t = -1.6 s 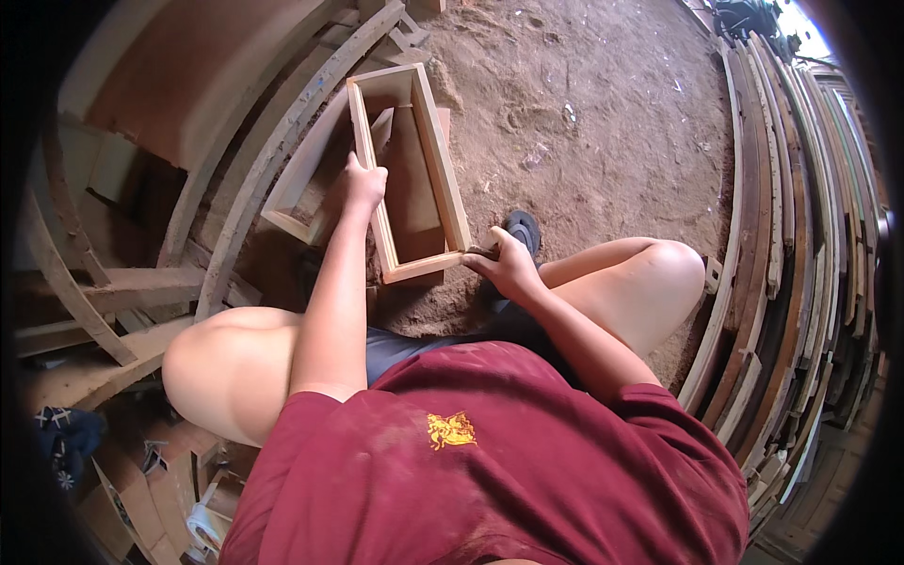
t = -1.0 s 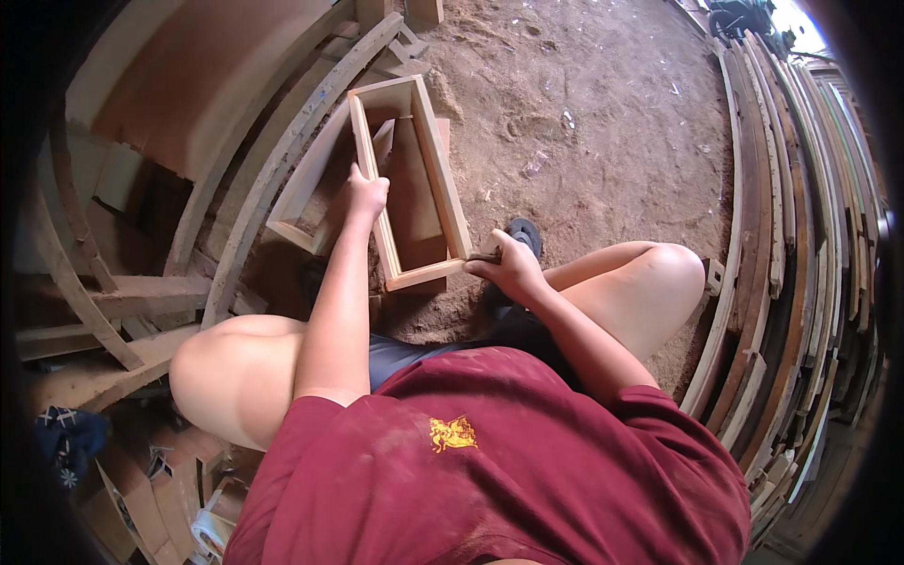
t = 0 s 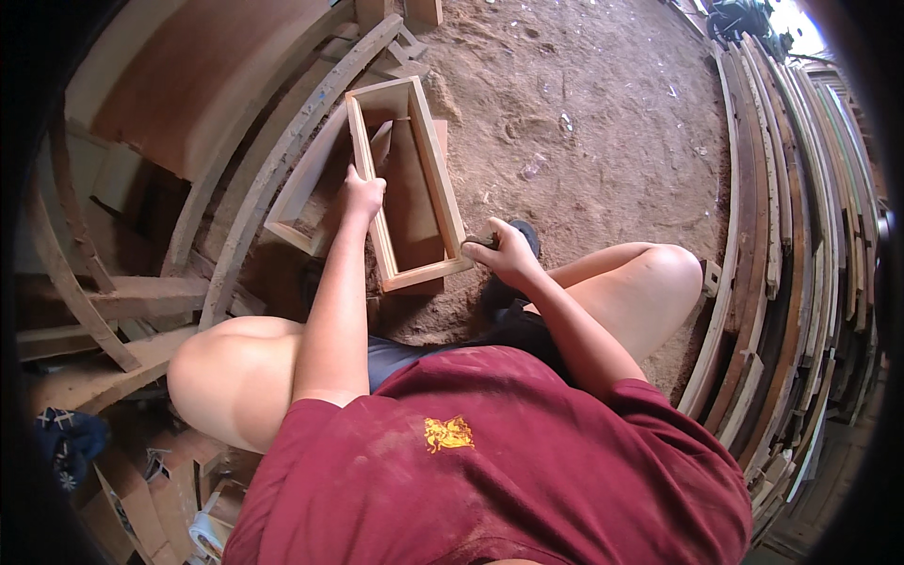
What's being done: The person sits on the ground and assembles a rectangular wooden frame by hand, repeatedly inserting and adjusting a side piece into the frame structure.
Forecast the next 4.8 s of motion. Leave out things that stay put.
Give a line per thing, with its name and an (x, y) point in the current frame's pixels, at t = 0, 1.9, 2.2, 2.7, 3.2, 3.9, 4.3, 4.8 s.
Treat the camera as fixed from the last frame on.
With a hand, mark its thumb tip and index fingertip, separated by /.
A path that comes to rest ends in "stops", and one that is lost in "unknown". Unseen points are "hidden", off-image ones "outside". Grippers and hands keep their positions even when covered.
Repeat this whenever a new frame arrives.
small folded piece of sandpaper: (480, 243) (483, 246) (476, 252) (490, 259) (476, 202) (439, 93) (425, 95) (431, 87)
right hand: (466, 253)/(484, 247) (469, 255)/(490, 251) (467, 260)/(485, 252) (479, 266)/(497, 258) (464, 208)/(476, 200) (432, 90)/(446, 92) (420, 87)/(432, 88) (421, 79)/(430, 89)

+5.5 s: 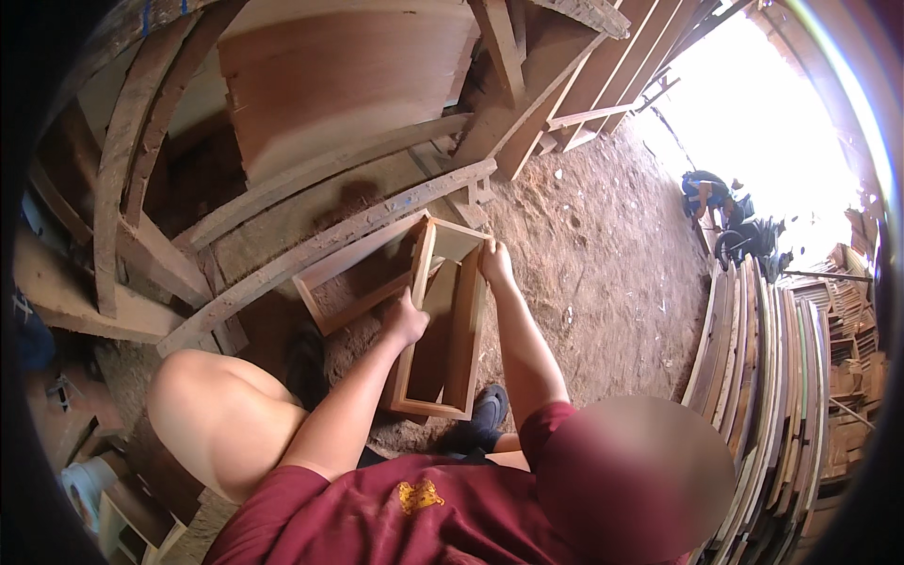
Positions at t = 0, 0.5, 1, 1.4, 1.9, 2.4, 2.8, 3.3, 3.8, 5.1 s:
right hand: (488, 238)/(488, 245) (468, 244)/(478, 248) (474, 240)/(483, 239) (476, 243)/(486, 229) (482, 247)/(491, 235) (479, 249)/(489, 238) (482, 244)/(491, 234) (480, 244)/(490, 233) (477, 243)/(487, 229) (470, 236)/(465, 236)

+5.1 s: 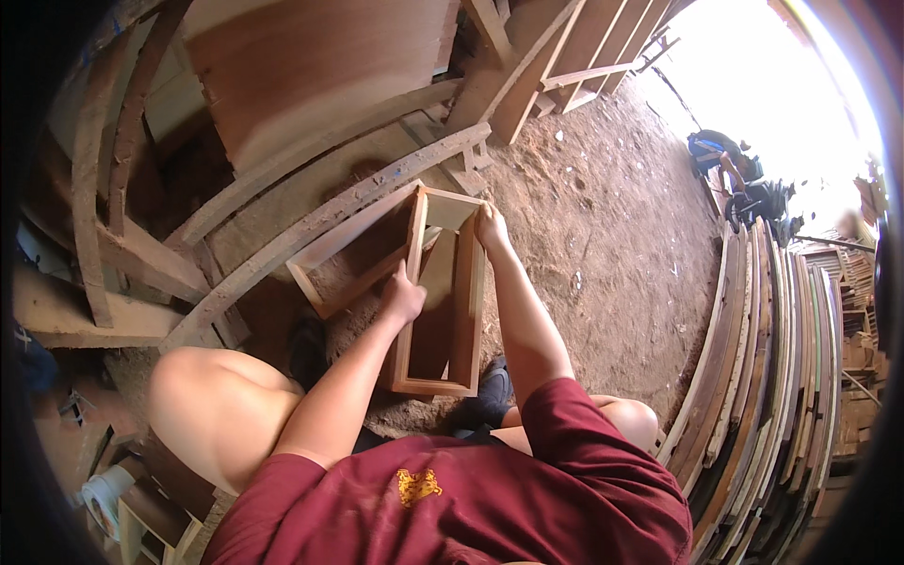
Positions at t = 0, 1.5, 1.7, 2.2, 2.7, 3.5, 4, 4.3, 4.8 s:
rectangular wooden box frame: (442, 290) (440, 289) (438, 287) (461, 290) (452, 288) stops
small folded piece of sandpaper: (486, 210) (484, 265) (488, 245) (508, 210) (491, 314) (483, 352) (488, 298) (490, 244) (490, 230)
right hand: (480, 203)/(476, 203) (484, 272)/(494, 264) (486, 250)/(497, 245) (491, 204)/(496, 207) (480, 316)/(503, 294) (472, 357)/(505, 326) (475, 301)/(520, 275) (479, 244)/(527, 227) (476, 235)/(519, 216)

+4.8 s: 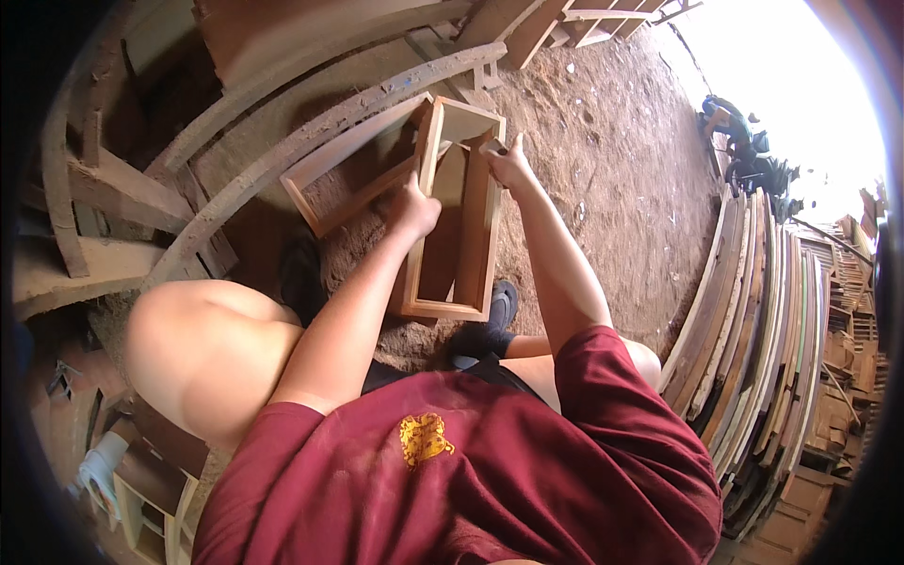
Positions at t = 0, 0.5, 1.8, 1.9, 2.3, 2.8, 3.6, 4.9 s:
small folded piece of sandpaper: (496, 148) (486, 286) (504, 298) (506, 262) (496, 311) (497, 196) (502, 121) (504, 121)
right hand: (482, 152)/(526, 137) (474, 291)/(509, 259) (500, 303)/(502, 291) (506, 271)/(509, 263) (491, 315)/(505, 304) (499, 192)/(502, 196) (503, 117)/(500, 128) (502, 119)/(500, 126)

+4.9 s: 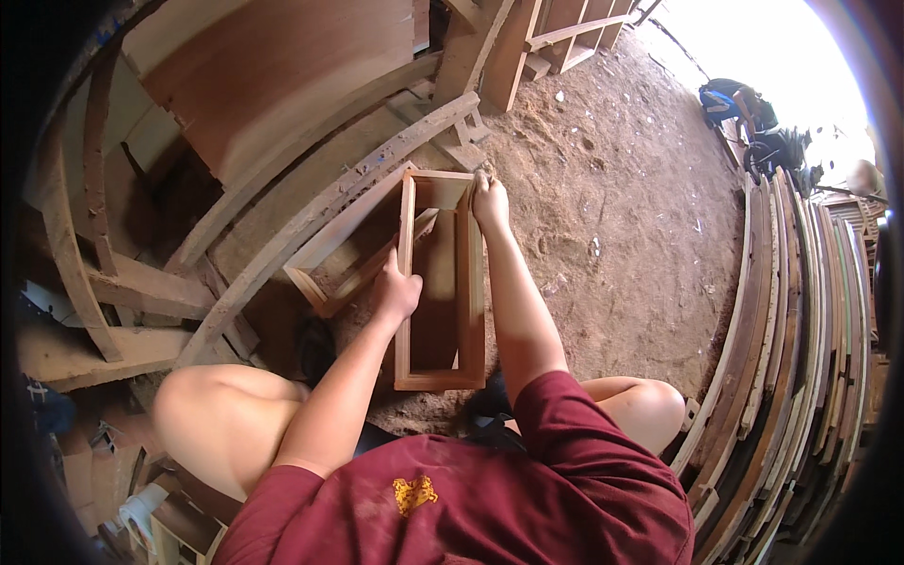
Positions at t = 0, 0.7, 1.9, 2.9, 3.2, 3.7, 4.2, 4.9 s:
rectangular wooden box frame: (441, 278) (433, 281) (440, 276) (442, 275) (437, 276) (443, 275) (436, 272) (408, 286)
small folded piece of sandpaper: (483, 175) (477, 181) (479, 171) (480, 170) (476, 193) (484, 338) (517, 336) (523, 319)
left hand: (411, 277)/(390, 244) (409, 280)/(388, 251) (412, 276)/(394, 239) (413, 273)/(396, 240) (410, 270)/(391, 236) (415, 269)/(393, 231) (412, 283)/(385, 260) (439, 294)/(398, 259)
right hand: (479, 174)/(483, 180) (475, 182)/(480, 183) (480, 164)/(486, 169) (478, 160)/(484, 170) (476, 189)/(484, 195) (481, 341)/(492, 336) (521, 337)/(523, 338) (528, 304)/(521, 312)

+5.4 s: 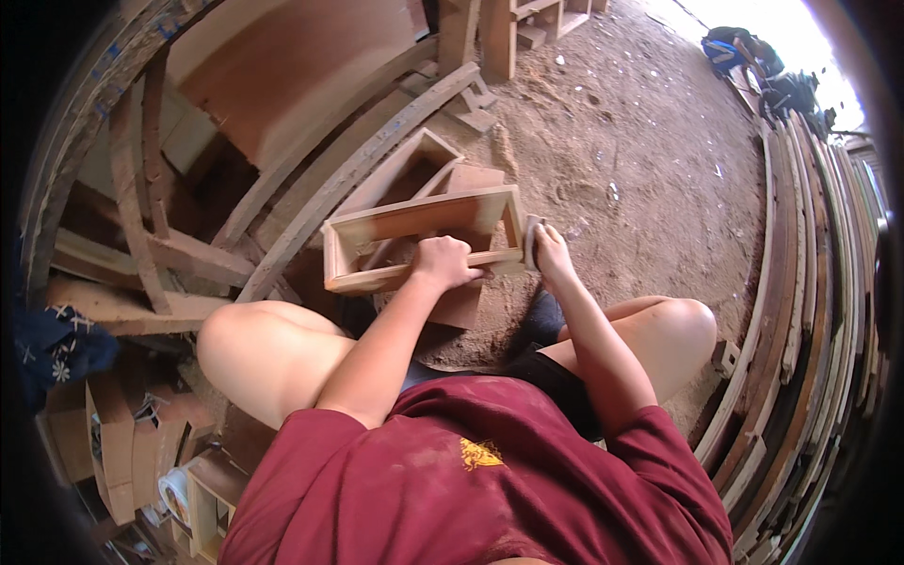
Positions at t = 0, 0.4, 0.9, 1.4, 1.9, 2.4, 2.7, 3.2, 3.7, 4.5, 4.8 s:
small folded piece of sandpaper: (531, 240) (531, 230) (528, 208) (531, 209) (527, 201) (524, 200) (532, 233) (528, 217) (530, 211) (534, 220) (533, 228)
left hand: (486, 274)/(459, 263) (501, 274)/(480, 265) (488, 270)/(484, 272) (500, 276)/(485, 270) stops
right hand: (540, 224)/(530, 228) (531, 221)/(536, 230) (528, 195)/(535, 200) (529, 197)/(536, 201) (526, 190)/(534, 194) (526, 188)/(532, 197) (531, 216)/(535, 221) (528, 205)/(535, 208) (529, 201)/(536, 206) (530, 213)/(537, 215) (531, 221)/(541, 224)

